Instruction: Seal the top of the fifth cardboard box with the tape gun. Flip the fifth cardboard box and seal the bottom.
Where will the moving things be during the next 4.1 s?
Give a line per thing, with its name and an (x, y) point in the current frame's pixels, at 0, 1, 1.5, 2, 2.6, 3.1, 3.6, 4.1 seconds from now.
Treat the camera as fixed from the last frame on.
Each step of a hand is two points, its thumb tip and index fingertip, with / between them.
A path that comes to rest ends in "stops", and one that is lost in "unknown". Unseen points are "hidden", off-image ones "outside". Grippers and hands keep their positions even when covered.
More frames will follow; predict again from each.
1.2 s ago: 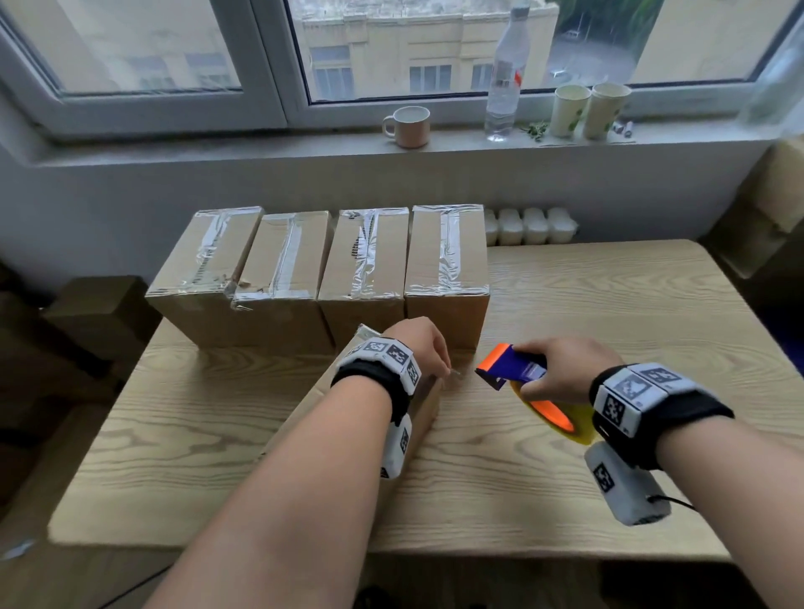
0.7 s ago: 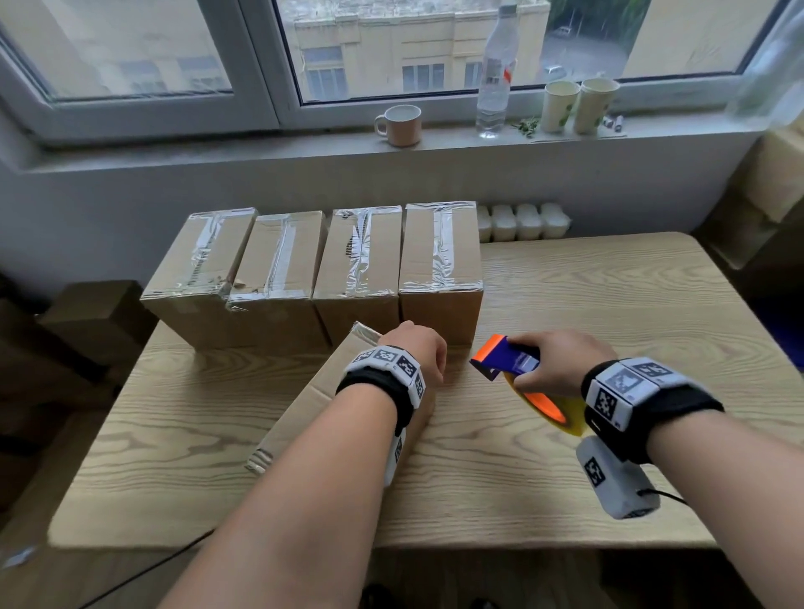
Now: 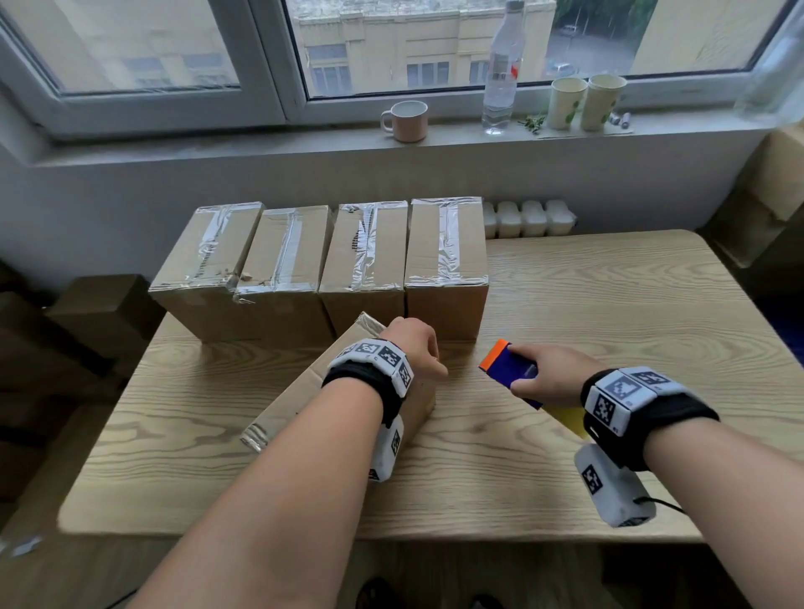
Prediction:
taped cardboard box: (329, 396) (364, 412) (364, 412) (367, 411) (368, 412) (384, 423) (459, 381) (571, 285)
orange and blue tape gun: (528, 383) (498, 416) stops
left hand: (442, 367)/(437, 361) (368, 359)/(378, 325) (370, 360)/(378, 324) (372, 358)/(378, 322) (373, 358)/(375, 323) (367, 367)/(342, 387) (418, 316)/(390, 338) (531, 224)/(509, 239)
right hand: (514, 385)/(509, 357) (433, 406)/(436, 384) (451, 381)/(435, 371) (444, 361)/(432, 364) (416, 375)/(412, 350) (430, 391)/(443, 400) (506, 335)/(523, 353) (640, 230)/(637, 234)

